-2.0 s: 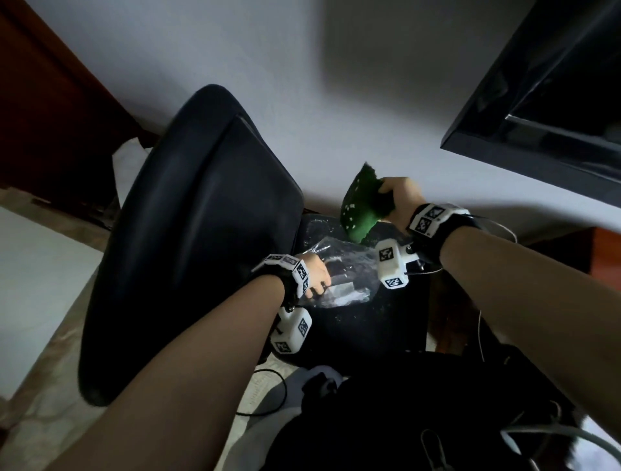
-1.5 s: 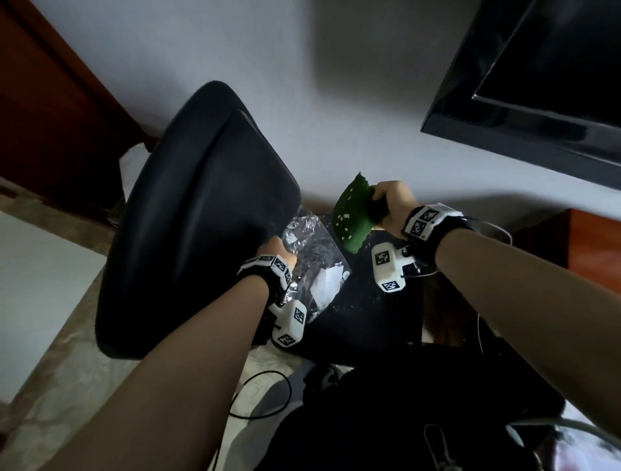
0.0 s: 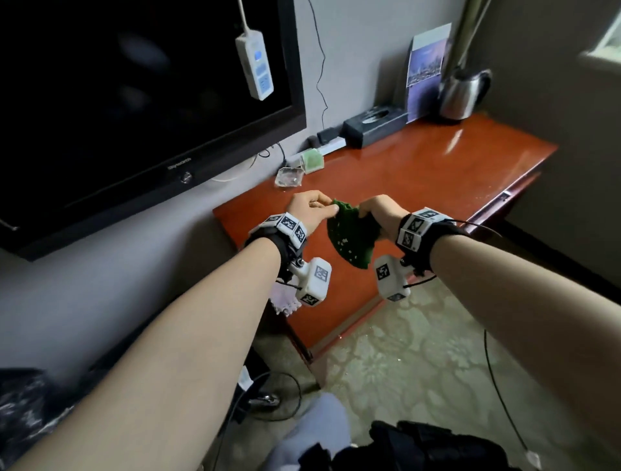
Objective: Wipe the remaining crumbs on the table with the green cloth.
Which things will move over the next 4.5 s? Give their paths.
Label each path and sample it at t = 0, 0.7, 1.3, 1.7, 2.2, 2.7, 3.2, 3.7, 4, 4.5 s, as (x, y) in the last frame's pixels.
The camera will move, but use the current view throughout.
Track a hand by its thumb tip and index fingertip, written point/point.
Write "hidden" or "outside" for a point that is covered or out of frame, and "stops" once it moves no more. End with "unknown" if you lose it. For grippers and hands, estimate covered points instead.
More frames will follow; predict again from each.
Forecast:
green cloth: (351, 234) (371, 162) (376, 158) (385, 151) (369, 154) (358, 152) (363, 171) (359, 186) (363, 194) (363, 204)
left hand: (335, 209)/(331, 209) (371, 139)/(369, 136) (359, 159)/(350, 159) (354, 137)/(349, 138) (343, 148)/(340, 142) (330, 151)/(327, 148) (332, 174)/(327, 175) (326, 179)/(324, 178) (331, 195)/(333, 194) (329, 209)/(333, 208)
right hand: (363, 217)/(362, 216) (381, 150)/(378, 145) (385, 118)/(380, 116) (401, 129)/(394, 130) (397, 129)/(392, 131) (386, 130)/(384, 130) (385, 151)/(387, 151) (380, 158)/(377, 161) (385, 172)/(381, 176) (386, 188)/(384, 189)

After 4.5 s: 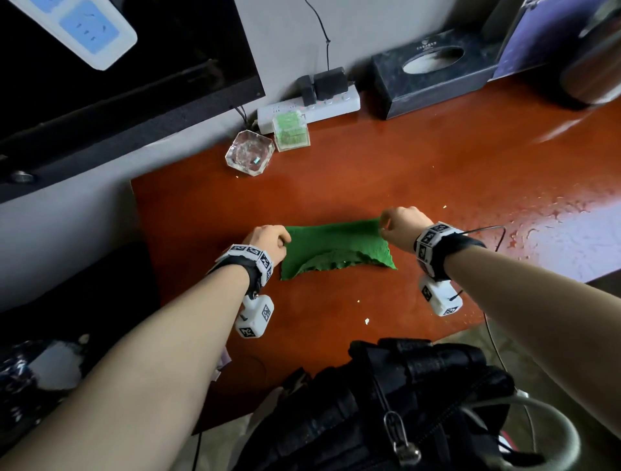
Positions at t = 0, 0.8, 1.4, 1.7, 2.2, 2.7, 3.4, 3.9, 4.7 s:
green cloth: (336, 248) (339, 243) (337, 233) (357, 245) (477, 222) (472, 160) (437, 212) (410, 245) (351, 287)
left hand: (281, 245)/(290, 241) (296, 235)/(294, 234) (326, 216)/(330, 215) (342, 223)/(358, 230) (360, 234)/(370, 240) (364, 254)/(368, 231) (343, 289)/(336, 253) (321, 301)/(325, 272) (283, 322)/(285, 293)
right hand: (382, 231)/(381, 228) (379, 228)/(384, 223) (330, 225)/(339, 218) (351, 240)/(369, 214) (495, 213)/(481, 196) (482, 166)/(471, 154) (432, 228)/(428, 211) (416, 236)/(410, 231) (349, 294)/(346, 287)

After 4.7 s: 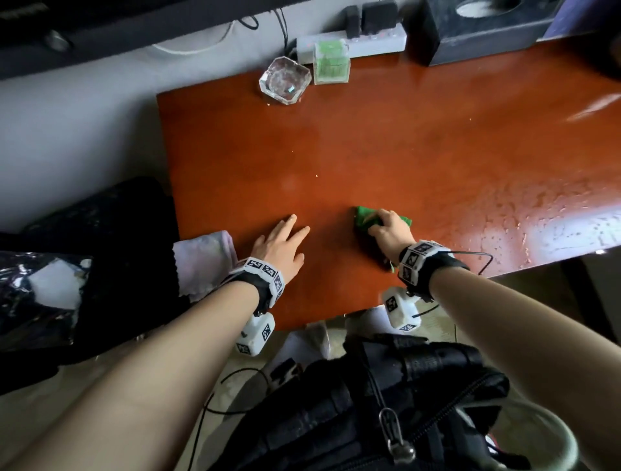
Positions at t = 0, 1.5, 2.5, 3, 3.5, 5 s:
green cloth: (375, 224) (284, 108) (328, 131) (318, 170) (362, 235) (498, 283)
left hand: (302, 251)/(307, 224) (272, 205)/(258, 181) (293, 230)/(273, 201) (302, 239)/(280, 211) (327, 277)/(309, 242) (479, 284)/(468, 281)
right hand: (372, 230)/(368, 225) (277, 114)/(274, 109) (322, 117)/(315, 119) (325, 168)/(316, 168) (371, 232)/(361, 232) (518, 263)/(522, 263)

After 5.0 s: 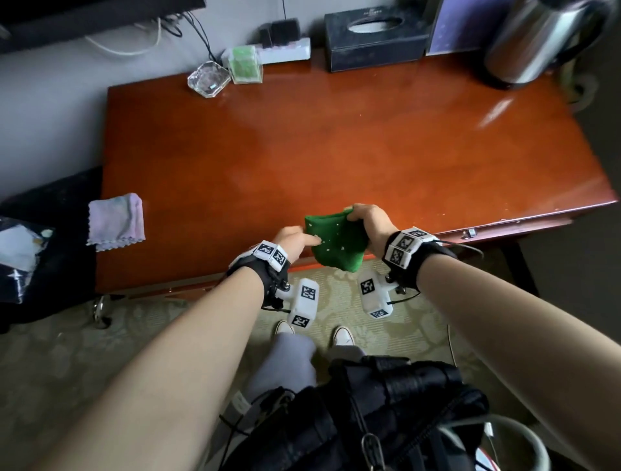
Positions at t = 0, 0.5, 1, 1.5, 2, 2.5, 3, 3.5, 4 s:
green cloth: (337, 240) (280, 241) (252, 237) (255, 238) (251, 236) (216, 188) (225, 202) (231, 174) (236, 189)
left hand: (322, 241)/(320, 241) (267, 236)/(264, 237) (233, 238)/(232, 220) (251, 240)/(239, 238) (259, 248)/(252, 222) (222, 200)/(219, 172) (239, 218)/(230, 189) (242, 190)/(237, 162) (258, 207)/(257, 179)
right hand: (351, 222)/(347, 218) (298, 235)/(300, 230) (277, 232)/(274, 227) (290, 235)/(282, 237) (309, 230)/(295, 233) (288, 213)/(287, 214) (288, 213)/(290, 214) (290, 208)/(285, 214) (310, 180)/(306, 161)

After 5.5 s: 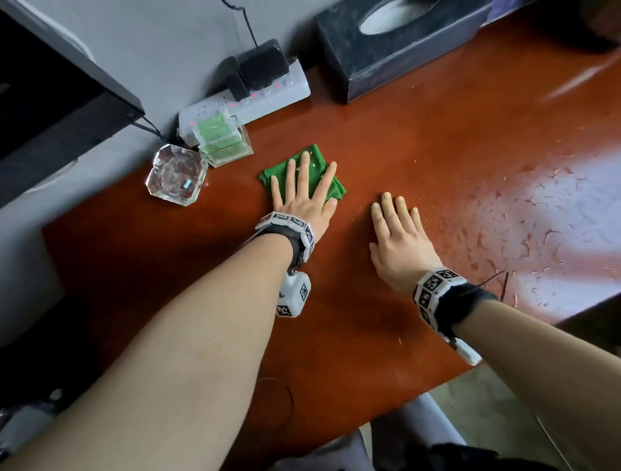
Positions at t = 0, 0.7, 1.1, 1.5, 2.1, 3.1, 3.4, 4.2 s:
green cloth: (302, 178) (208, 258) (160, 242) (145, 277) (115, 250) (312, 312) (357, 319) (433, 303)
left hand: (332, 200)/(332, 163) (241, 271)/(231, 238) (195, 249)/(179, 218) (179, 285)/(163, 254) (154, 256)/(132, 227) (353, 332)/(339, 294) (400, 340)/(384, 299) (472, 328)/(456, 284)
right hand: (374, 246)/(380, 207) (369, 239)/(379, 205) (366, 236)/(379, 205) (264, 274)/(269, 238) (272, 278)/(268, 237) (398, 382)/(374, 347) (470, 345)/(457, 307) (590, 292)/(598, 251)

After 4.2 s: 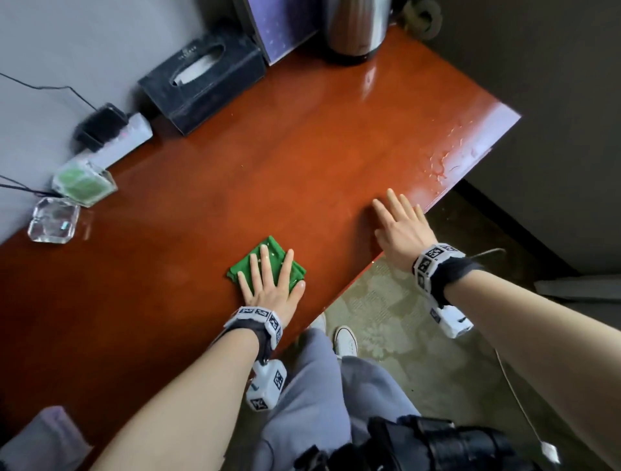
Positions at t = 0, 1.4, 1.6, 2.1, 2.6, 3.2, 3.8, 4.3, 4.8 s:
green cloth: (267, 269) (304, 156) (303, 156) (280, 115) (240, 119) (260, 199) (198, 206) (293, 226) (351, 202)
left hand: (300, 281)/(287, 251) (337, 165)/(321, 141) (332, 164)/(321, 139) (300, 128)/(305, 104) (258, 130)/(261, 106) (282, 212)/(280, 184) (222, 217)/(214, 189) (323, 239)/(310, 209) (377, 218)/(370, 186)
right hand: (379, 230)/(378, 199) (407, 187)/(397, 172) (388, 181)/(376, 160) (347, 158)/(345, 137) (343, 149)/(343, 140) (343, 153)/(344, 139) (338, 154)/(343, 141) (359, 176)/(351, 154) (414, 192)/(396, 172)

